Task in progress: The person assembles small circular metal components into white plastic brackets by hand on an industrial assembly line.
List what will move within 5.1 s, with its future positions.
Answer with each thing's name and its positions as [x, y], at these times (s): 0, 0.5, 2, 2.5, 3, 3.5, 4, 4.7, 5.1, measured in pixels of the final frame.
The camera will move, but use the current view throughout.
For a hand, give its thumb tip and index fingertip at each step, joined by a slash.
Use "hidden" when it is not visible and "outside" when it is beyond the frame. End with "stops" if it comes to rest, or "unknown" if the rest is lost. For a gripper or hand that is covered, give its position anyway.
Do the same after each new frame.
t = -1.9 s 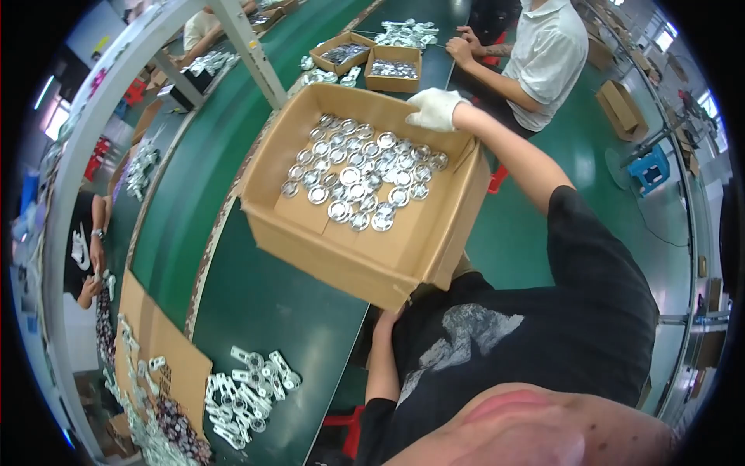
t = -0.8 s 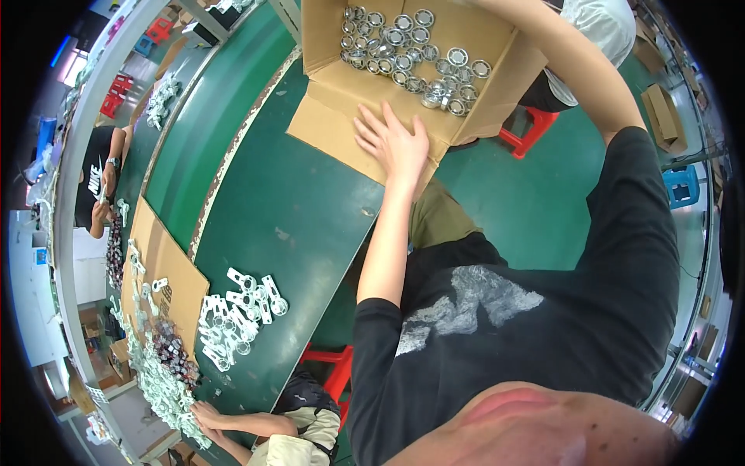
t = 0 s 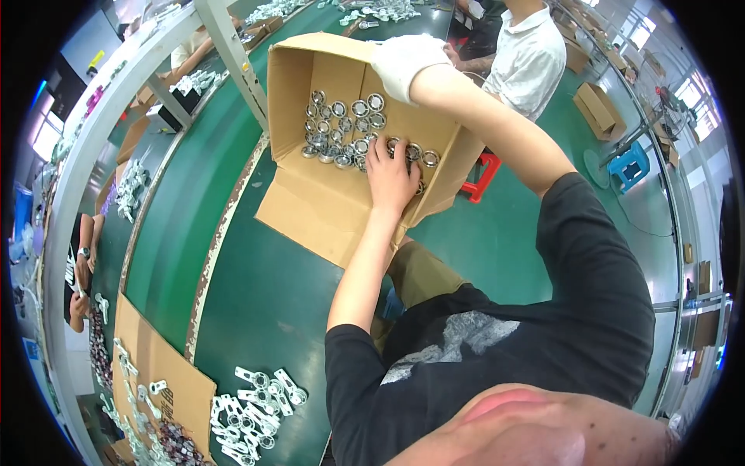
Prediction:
large cardboard box: [363, 140] [359, 138] [358, 174] [368, 184] [362, 162] [367, 152] [364, 156] [361, 152] [359, 146]
pile of round metal discs: [355, 134] [343, 132] [335, 155] [329, 161] [320, 166] [329, 152] [315, 152] [310, 158] [309, 160]
left hand: [413, 163]/[403, 139] [424, 167]/[416, 149] [412, 185]/[402, 163] [362, 178]/[358, 169] [326, 221]/[318, 207] [341, 195]/[326, 173] [367, 146]/[358, 135] [361, 165]/[351, 156] [356, 168]/[346, 163]
right hand: [394, 70]/[391, 62] [397, 68]/[394, 61] [375, 71]/[378, 67] [378, 73]/[381, 69] [373, 80]/[345, 58] [373, 88]/[372, 85] [372, 95]/[369, 87] [348, 90]/[336, 72] [352, 94]/[341, 80]

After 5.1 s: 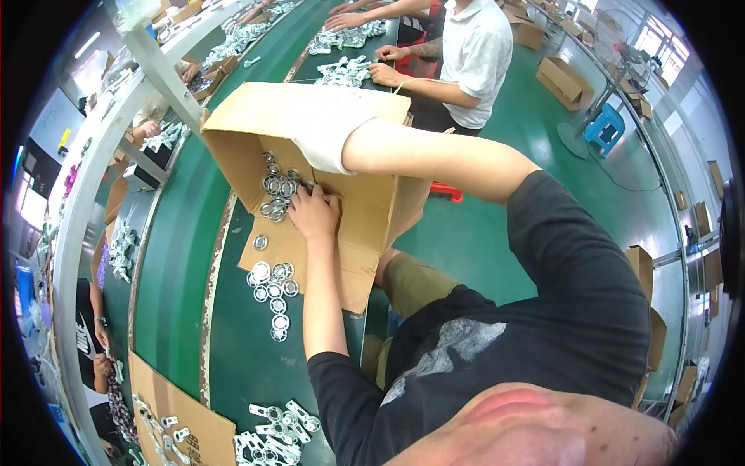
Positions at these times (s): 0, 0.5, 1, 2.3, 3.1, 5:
large cardboard box: [317, 181] [336, 192] [338, 207] [340, 206] [328, 211] hidden
pile of round metal discs: [282, 198] [281, 225] [270, 252] [259, 279] [261, 277] [249, 292]
left hand: [327, 196]/[318, 194] [317, 214]/[307, 210] [283, 248]/[271, 246] [290, 218]/[271, 202] [298, 177]/[277, 162] [294, 238]/[275, 224]
right hand: [300, 133]/[288, 121] [322, 116]/[330, 112] [316, 122]/[323, 115] [310, 126]/[306, 117] [297, 143]/[275, 134] unknown

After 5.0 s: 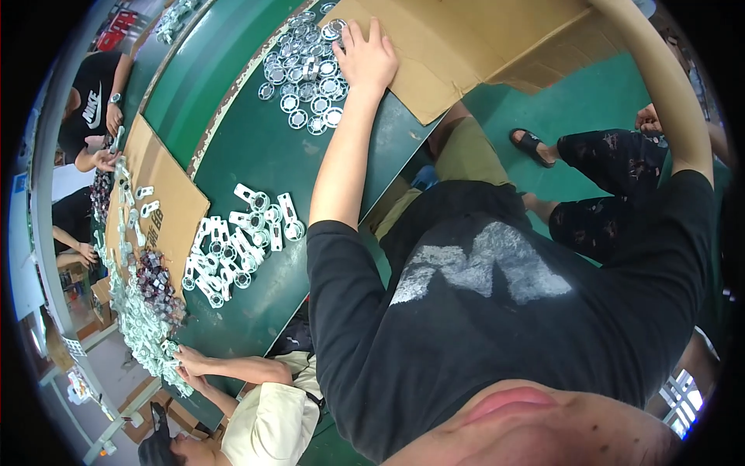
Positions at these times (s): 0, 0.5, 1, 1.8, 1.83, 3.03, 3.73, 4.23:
large cardboard box: hidden hidden [530, 123] [540, 167] [538, 167] [480, 134] [567, 142] [567, 142]
pile of round metal discs: [305, 72] [300, 69] [321, 81] [313, 83] [310, 83] [322, 81] stops
left hand: [389, 40]/[375, 18] [376, 41]/[364, 26] [322, 21]/[304, 9] [281, 45]/[268, 36] [275, 53]/[262, 44] [247, 104]/[229, 89] [290, 222]/[268, 209] [322, 221]/[291, 228]

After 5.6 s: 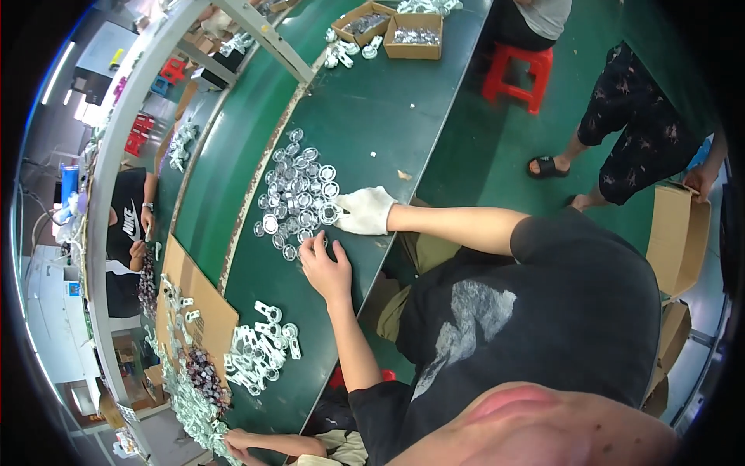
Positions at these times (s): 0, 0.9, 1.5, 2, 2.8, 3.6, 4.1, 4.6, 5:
white plastic bracket: [335, 212] [338, 213] [305, 220] [299, 233] [305, 251] [301, 253] [295, 255] [287, 258] [289, 265]
round metal disc: hidden [345, 245] [361, 253] [323, 272] [321, 252] [319, 255] [321, 256] [320, 257] [321, 269]
left hand: [333, 244]/[321, 235] [342, 250]/[317, 239] [351, 256]/[325, 241] [312, 255]/[283, 263] [310, 256]/[286, 245] [314, 257]/[283, 249] [311, 262]/[283, 250] [312, 263]/[280, 247] [302, 266]/[288, 249]
right hand: [337, 217]/[337, 206] [340, 225]/[338, 208] [312, 228]/[292, 216] [312, 228]/[298, 220] [313, 256]/[308, 244] [308, 256]/[305, 244] [308, 255]/[304, 245] [298, 268]/[299, 262] [308, 270]/[303, 259]

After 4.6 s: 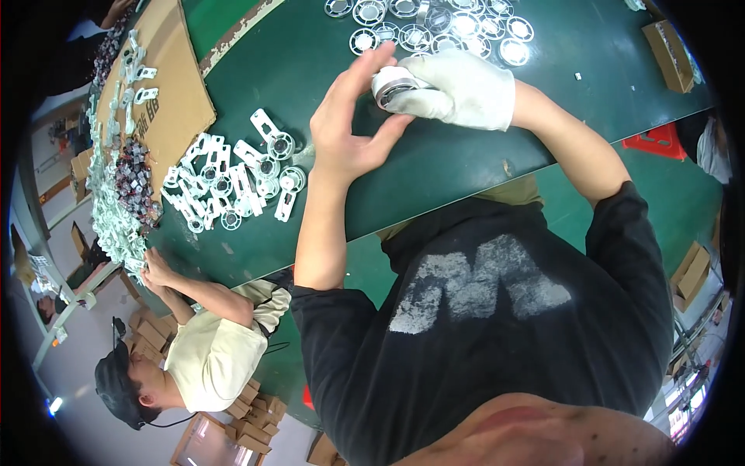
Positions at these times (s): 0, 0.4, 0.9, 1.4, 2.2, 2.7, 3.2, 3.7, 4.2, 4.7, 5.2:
white plastic bracket: [398, 89] [396, 101] [399, 97] outside hidden hidden hidden outside stops
round metal disc: [396, 92] [387, 108] [381, 107] outside hidden hidden hidden hidden outside hidden hidden
white plastic bracket: [272, 134] [272, 134] [272, 134] [272, 134] [272, 134] [272, 134] [272, 134] [272, 134] [272, 134] [272, 134] [267, 118]
left hand: [413, 111]/[390, 58] [414, 117]/[405, 72] [405, 111]/[398, 70] outside outside unknown
right hand: [393, 108]/[385, 91] [393, 113]/[392, 91] [386, 112]/[392, 90] [402, 54]/[394, 18] [443, 183]/[446, 184] [411, 161]/[415, 164] [470, 178]/[472, 179] [493, 168]/[495, 168] [501, 153]/[503, 151] [475, 209]/[470, 197] [458, 116]/[441, 112]

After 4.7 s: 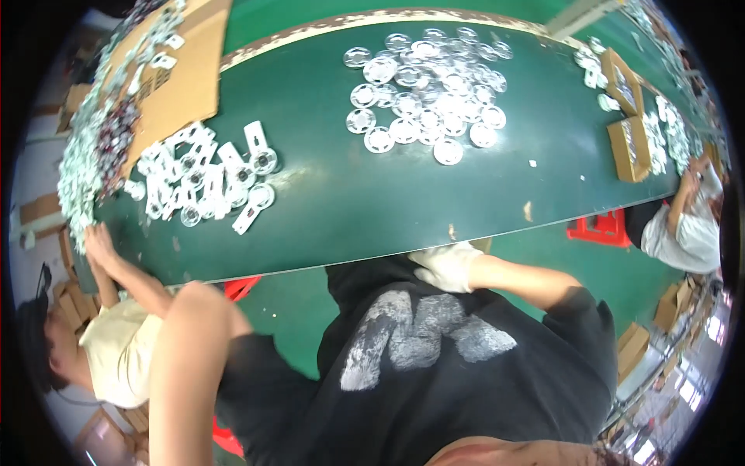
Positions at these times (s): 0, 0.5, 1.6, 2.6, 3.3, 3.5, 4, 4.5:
white plastic bracket: [260, 149] [265, 128] [462, 106] [444, 128] [430, 129] [427, 136] [439, 118] [425, 143]
round metal disc: hidden [386, 140] [367, 128] [344, 168] [396, 112] [412, 123] [320, 94] [328, 88]
left hand: [119, 201]/[102, 190] [286, 145]/[267, 129] [351, 140]/[340, 93] [361, 188]/[346, 151] [415, 140]/[393, 91] [426, 148]/[405, 102] [337, 95]/[322, 74] [417, 141]/[419, 120]
right hand: [419, 267]/[416, 257] [430, 177]/[416, 171] [462, 115]/[463, 92] [454, 128]/[449, 106] [440, 129]/[437, 112] [434, 136]/[435, 120] [448, 122]/[453, 101] [430, 152]/[431, 128]

